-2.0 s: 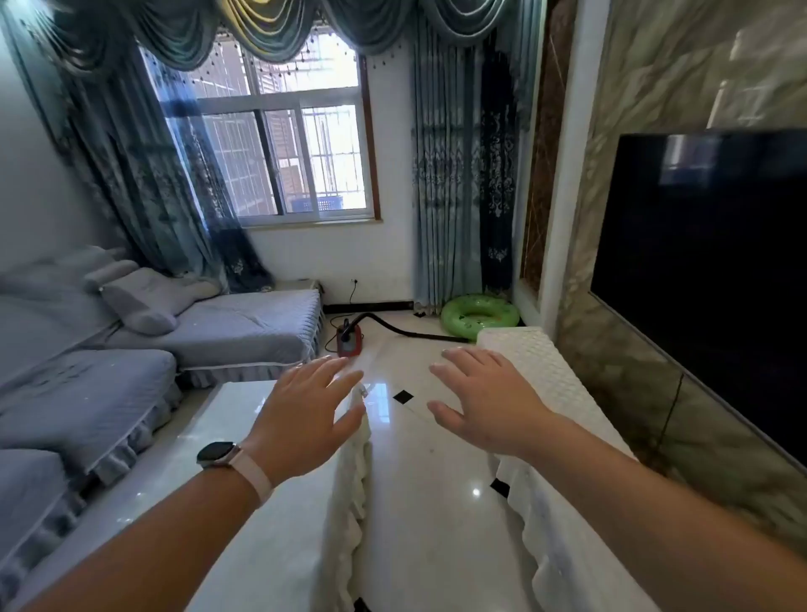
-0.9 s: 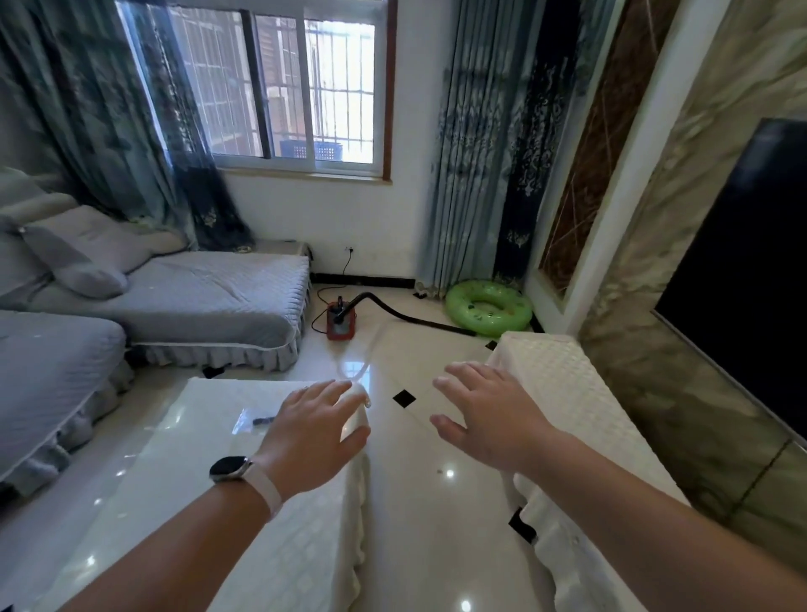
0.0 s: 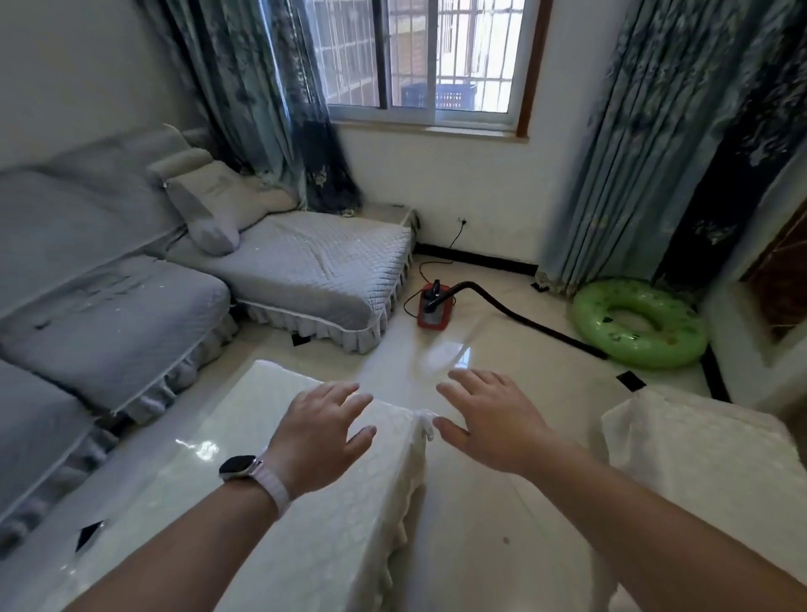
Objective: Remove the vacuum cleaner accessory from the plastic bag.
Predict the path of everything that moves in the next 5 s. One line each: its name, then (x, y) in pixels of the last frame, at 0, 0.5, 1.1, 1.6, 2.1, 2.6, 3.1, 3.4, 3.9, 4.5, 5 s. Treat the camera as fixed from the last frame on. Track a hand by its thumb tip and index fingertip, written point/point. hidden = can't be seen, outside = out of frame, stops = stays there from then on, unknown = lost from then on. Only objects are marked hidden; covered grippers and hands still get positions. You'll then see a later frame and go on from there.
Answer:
clear plastic zip bag: (294, 435) (294, 435) (294, 435) (294, 435) (290, 438) (299, 434) (312, 412) (314, 378) (321, 329) (336, 321) (343, 319)
long black crevice nozzle: hidden hidden hidden (308, 420) (304, 432) (303, 435) (312, 416) (311, 383) (318, 333) (337, 330) (351, 327)
short black nozzle adapter: hidden hidden hidden (313, 430) (313, 442) (307, 445) (320, 424) (313, 394) (312, 349) (320, 347) (341, 326)
left hand: (369, 430)/(362, 406) (343, 357)/(340, 352) (322, 391)/(318, 393) (310, 435)/(305, 437) (302, 445)/(287, 460) (314, 443)/(307, 442) (324, 425)/(320, 424) (321, 395)/(320, 389) (318, 349)/(321, 341) (323, 344)/(332, 341) (329, 321)/(331, 324)
right hand: (435, 419)/(437, 384) (382, 345)/(388, 335) (348, 373)/(351, 370) (336, 418)/(338, 414) (310, 442)/(318, 430) (313, 449)/(316, 441) (320, 431)/(323, 428) (319, 402)/(323, 400) (344, 324)/(347, 319) (358, 313)/(351, 310) (352, 311)/(347, 312)

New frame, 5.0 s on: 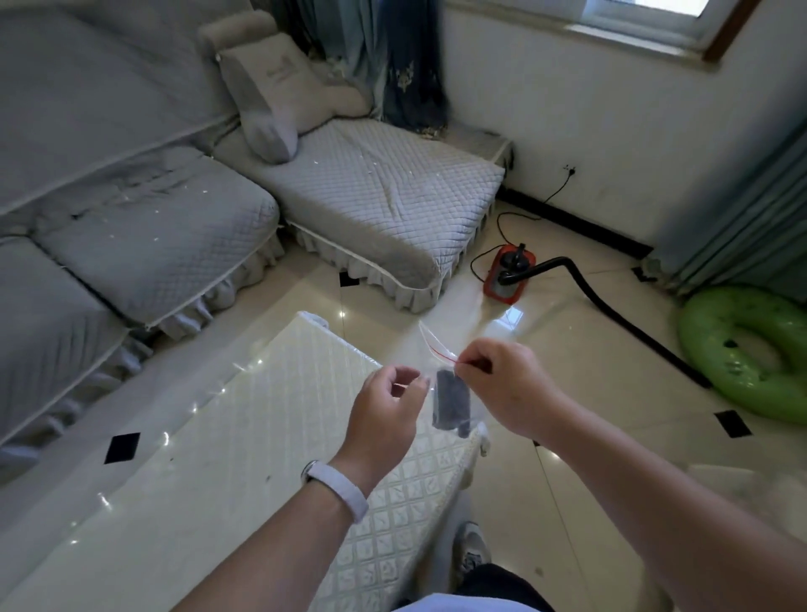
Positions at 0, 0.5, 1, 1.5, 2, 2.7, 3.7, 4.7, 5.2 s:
clear plastic zip bag: (448, 385) (465, 402) (475, 426) (462, 432) (477, 446) (475, 459) (474, 450) (448, 380) (421, 366)
long black crevice nozzle: (459, 401) (463, 421) (456, 435) (444, 439) (459, 454) (441, 455) (452, 459) (444, 391) (462, 339)
short black nozzle adapter: (444, 400) (450, 418) (446, 429) (432, 434) (445, 444) (430, 451) (433, 459) (423, 423) (391, 400)
left hand: (421, 375)/(422, 379) (447, 370)/(456, 385) (454, 379)/(463, 393) (435, 378)/(447, 396) (443, 390)/(450, 407) (448, 400)/(451, 417) (464, 416)/(468, 429) (424, 384)/(442, 392) (400, 381)/(417, 369)
right hand: (462, 366)/(459, 377) (458, 375)/(469, 388) (472, 380)/(467, 392) (445, 387)/(468, 360) (488, 376)/(480, 369) (482, 416)/(475, 415) (443, 410)/(449, 403) (442, 369)/(452, 360) (472, 313)/(485, 306)

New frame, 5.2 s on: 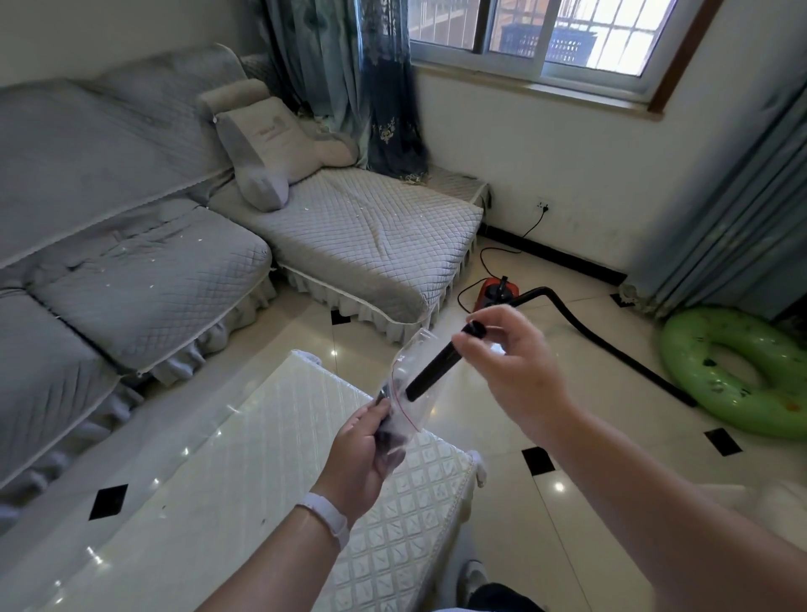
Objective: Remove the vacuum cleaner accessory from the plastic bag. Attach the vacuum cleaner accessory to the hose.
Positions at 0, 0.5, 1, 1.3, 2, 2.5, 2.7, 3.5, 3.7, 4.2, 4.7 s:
clear plastic zip bag: (409, 385) (417, 386) (414, 406) (414, 412) (411, 421) (376, 467) (373, 476) (375, 447) (372, 445) (362, 440) hidden
long black crevice nozzle: (444, 361) (465, 374) (448, 395) (445, 411) (467, 443) (416, 483) (412, 489) (415, 449) (416, 441) (464, 429) (652, 428)
short black nozzle adapter: (385, 423) (396, 415) (400, 421) (401, 424) (401, 438) (376, 476) (373, 484) (380, 439) (385, 431) (421, 416) (567, 370)
left hand: (392, 405)/(407, 393) (395, 399)/(411, 400) (398, 399)/(410, 403) (395, 395)/(401, 405) (391, 411)/(391, 420) (365, 470)/(363, 470) (360, 478)/(360, 479) (377, 443)/(373, 434) (383, 422)/(389, 425) (413, 394)/(429, 416) (575, 346)/(571, 371)
right hand: (451, 337)/(462, 331) (444, 383)/(443, 386) (431, 399)/(432, 408) (428, 418)/(440, 430) (403, 428)/(413, 422) (382, 464)/(385, 461) (380, 473)/(384, 471) (387, 434)/(391, 431) (385, 422)/(390, 422) (427, 391)/(431, 402) (630, 378)/(628, 390)

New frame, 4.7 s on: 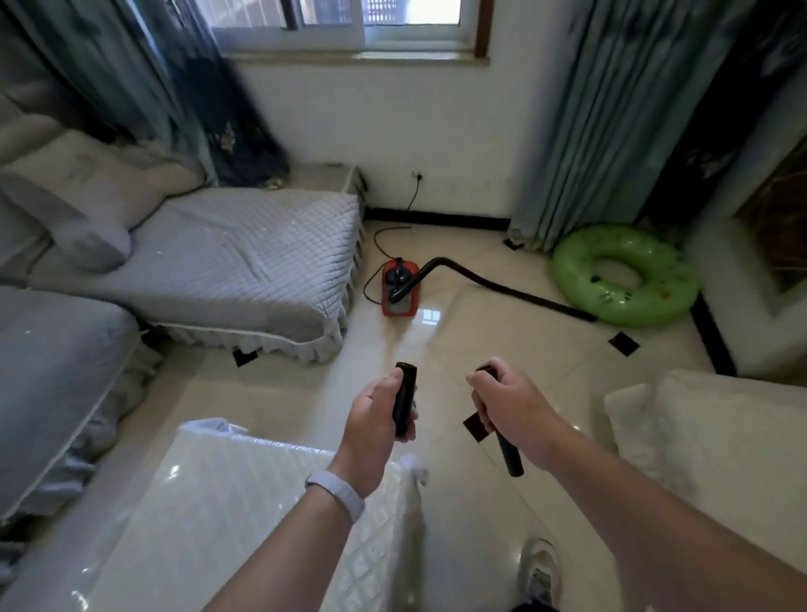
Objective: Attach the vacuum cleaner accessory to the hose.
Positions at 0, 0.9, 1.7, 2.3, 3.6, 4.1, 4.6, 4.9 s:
long black crevice nozzle: (502, 429) (731, 251) (577, 133) (599, 127) (535, 264) stops
short black nozzle adapter: (403, 399) (626, 222) (514, 140) (547, 135) (518, 266) stops
left hand: (399, 374)/(413, 394) (626, 197)/(633, 222) (512, 124)/(519, 141) (547, 120)/(551, 139) (520, 259)/(520, 266) (526, 267)/(520, 270) (527, 268)/(525, 269) (528, 266)/(526, 265)
right hand: (471, 380)/(473, 393) (709, 209)/(700, 235) (564, 131)/(568, 142) (586, 125)/(587, 132) (528, 261)/(529, 265) (530, 269)/(533, 272) stops

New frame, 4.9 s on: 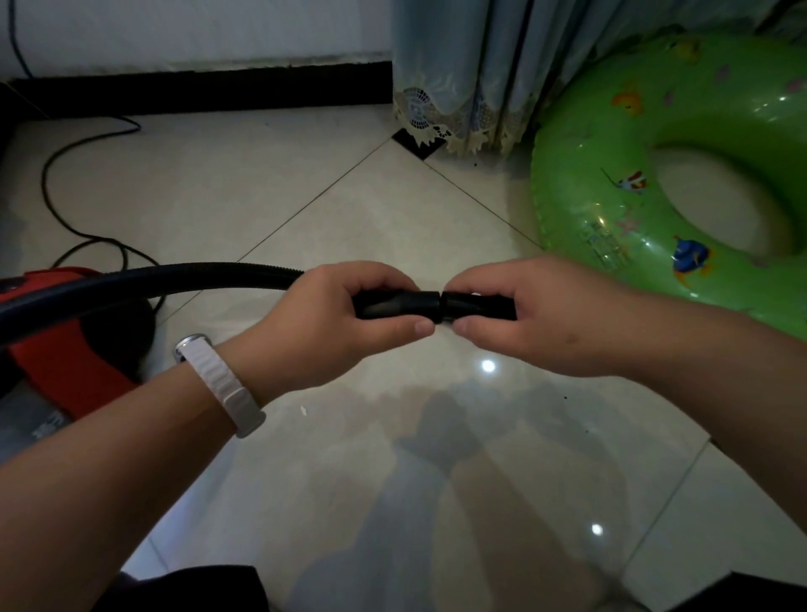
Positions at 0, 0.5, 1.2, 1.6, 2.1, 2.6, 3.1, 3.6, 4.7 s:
long black crevice nozzle: (483, 305) (474, 310) (476, 236) (470, 260) (453, 264) (459, 298) (462, 304) (474, 328) hidden
short black nozzle adapter: (398, 305) (395, 307) (363, 293) (330, 285) (336, 288) (359, 296) (372, 305) (391, 323) (586, 345)
left hand: (436, 325)/(429, 301) (431, 329)/(422, 294) (395, 308)/(389, 288) (357, 299)/(356, 273) (365, 307)/(366, 281) (390, 308)/(386, 295) (405, 316)/(393, 311) (423, 331)/(407, 329) (507, 311)/(494, 305)
right hand: (452, 320)/(450, 317) (443, 325)/(441, 321) (458, 221)/(503, 213) (478, 258)/(482, 244) (458, 258)/(463, 251) (447, 318)/(448, 315) (434, 319)/(463, 320) (438, 344)/(474, 352) (578, 366)/(593, 351)

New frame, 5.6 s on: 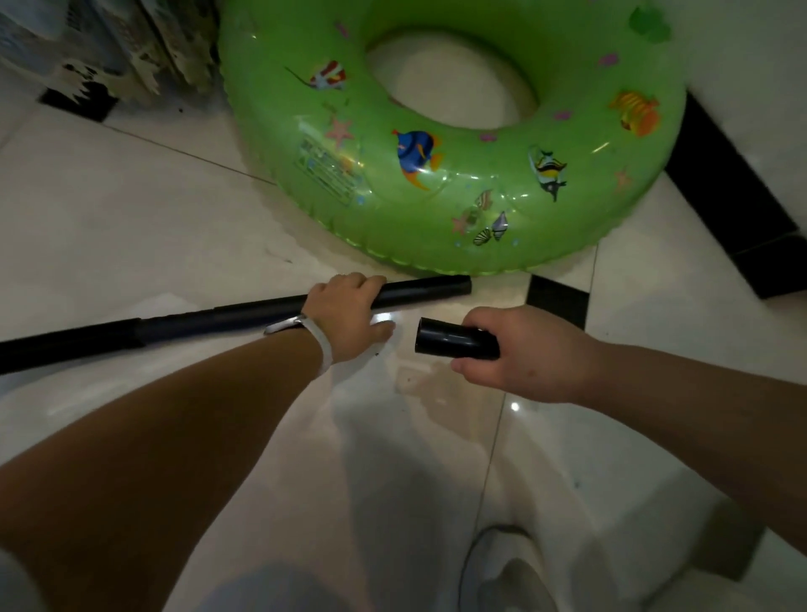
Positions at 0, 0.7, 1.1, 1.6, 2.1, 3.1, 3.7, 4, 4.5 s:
long black crevice nozzle: hidden hidden hidden hidden hidden hidden (332, 292) (321, 272) hidden
short black nozzle adapter: (456, 341) (377, 335) (244, 359) (82, 407) (70, 404) (77, 419) (149, 375) (165, 342) (147, 347)
black vacuum hose with tube: (189, 324) outside outside hidden hidden hidden hidden hidden outside
left hand: (394, 321)/(381, 274) (251, 336)/(208, 310) outside outside outside outside outside (30, 441)/outside outside
right hand: (450, 364)/(467, 348) (369, 361)/(384, 340) (243, 395)/(259, 367) (70, 462)/(122, 401) (54, 446)/(90, 391) (38, 493)/(126, 400) (126, 421)/(159, 370) (159, 371)/(172, 323) (152, 350)/(157, 320)

